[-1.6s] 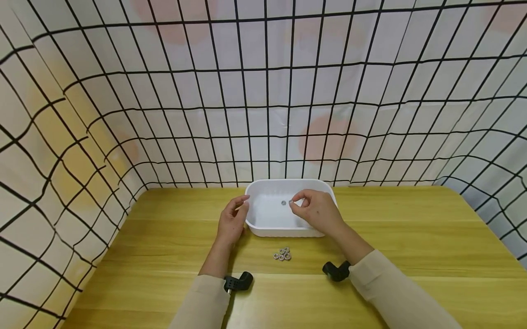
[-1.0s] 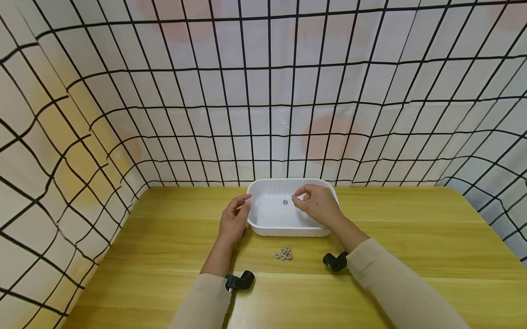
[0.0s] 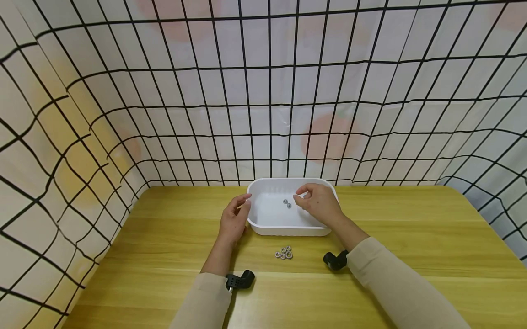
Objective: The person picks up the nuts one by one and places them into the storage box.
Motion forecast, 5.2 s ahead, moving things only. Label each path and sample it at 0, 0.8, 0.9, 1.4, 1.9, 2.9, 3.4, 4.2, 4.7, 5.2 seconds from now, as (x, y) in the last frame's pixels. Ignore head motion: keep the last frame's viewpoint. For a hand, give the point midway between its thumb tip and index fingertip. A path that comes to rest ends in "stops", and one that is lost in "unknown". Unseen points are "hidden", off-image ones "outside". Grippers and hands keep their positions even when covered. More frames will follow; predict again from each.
larger silver hex nut: (289, 255) (289, 255) (289, 255) (289, 255) (289, 255) (289, 255) (288, 256) (290, 251) (297, 236) (299, 215)
right hand: (298, 197) (293, 201) (291, 205) (289, 225) (294, 249) (293, 258) (292, 258) (293, 253) (301, 238) (304, 218)

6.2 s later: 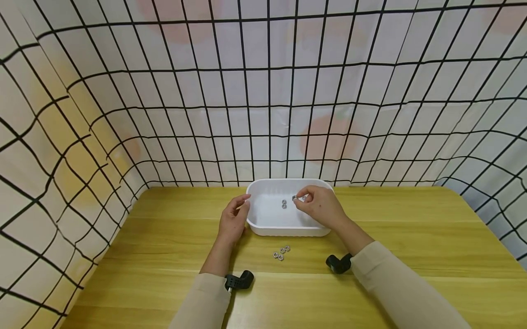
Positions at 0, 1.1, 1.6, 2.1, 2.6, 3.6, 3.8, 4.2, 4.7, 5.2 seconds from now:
larger silver hex nut: (295, 198) (275, 220) stops
right hand: (298, 201) (300, 194) (295, 200) (291, 220) (289, 238) (290, 252) stops

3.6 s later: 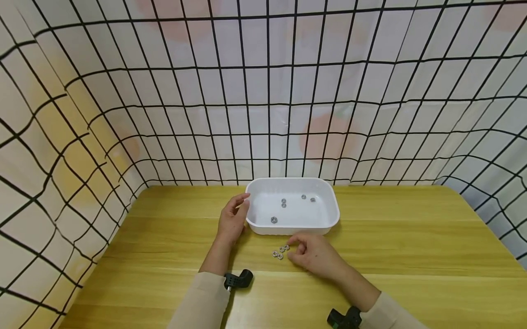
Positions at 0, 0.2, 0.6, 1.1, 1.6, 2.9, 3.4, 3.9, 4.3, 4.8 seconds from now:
small silver hex nut: (287, 247) (287, 249) (286, 251) (286, 252) (286, 248) (300, 217) (294, 203) (291, 198) stops
right hand: (290, 250) (289, 252) (289, 255) (290, 255) (290, 252) (304, 221) (299, 205) (294, 199) stops

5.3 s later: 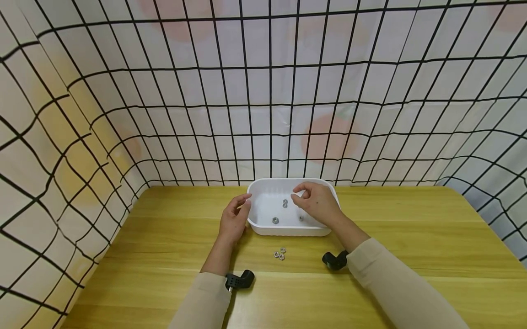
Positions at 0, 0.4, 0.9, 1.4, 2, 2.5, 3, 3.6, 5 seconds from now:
small silver hex nut: (283, 250) (283, 250) (283, 250) (283, 250) (283, 250) (283, 251) (284, 251) (286, 246) (295, 213)
right hand: (296, 195) (291, 200) (284, 220) (284, 241) (286, 251) (285, 252) (287, 253) (289, 248) (298, 216)

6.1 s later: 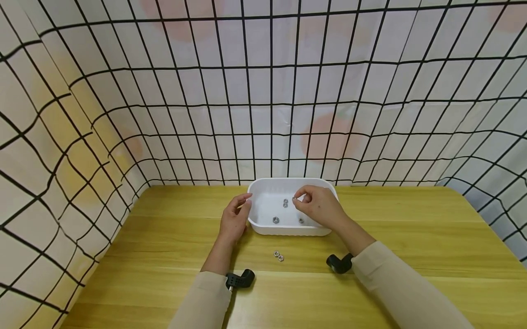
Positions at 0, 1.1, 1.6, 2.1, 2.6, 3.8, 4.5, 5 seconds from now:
right hand: (297, 200) (298, 200) (297, 199) (289, 210) (285, 228) (284, 260) (283, 261) (286, 256)

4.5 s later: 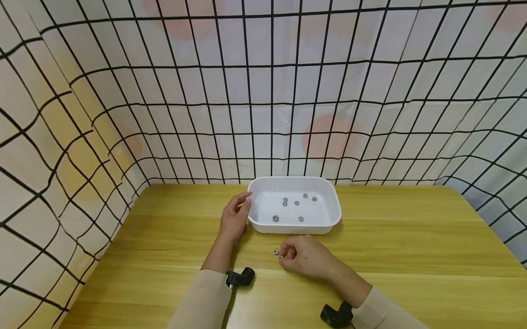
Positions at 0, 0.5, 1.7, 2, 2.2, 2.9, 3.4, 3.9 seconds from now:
small silver hex nut: (281, 257) (283, 252) (297, 218) (297, 213) (298, 209) (295, 202) (294, 201) (294, 216)
right hand: (283, 260) (286, 254) (301, 222) (301, 216) (301, 212) (298, 204) stops

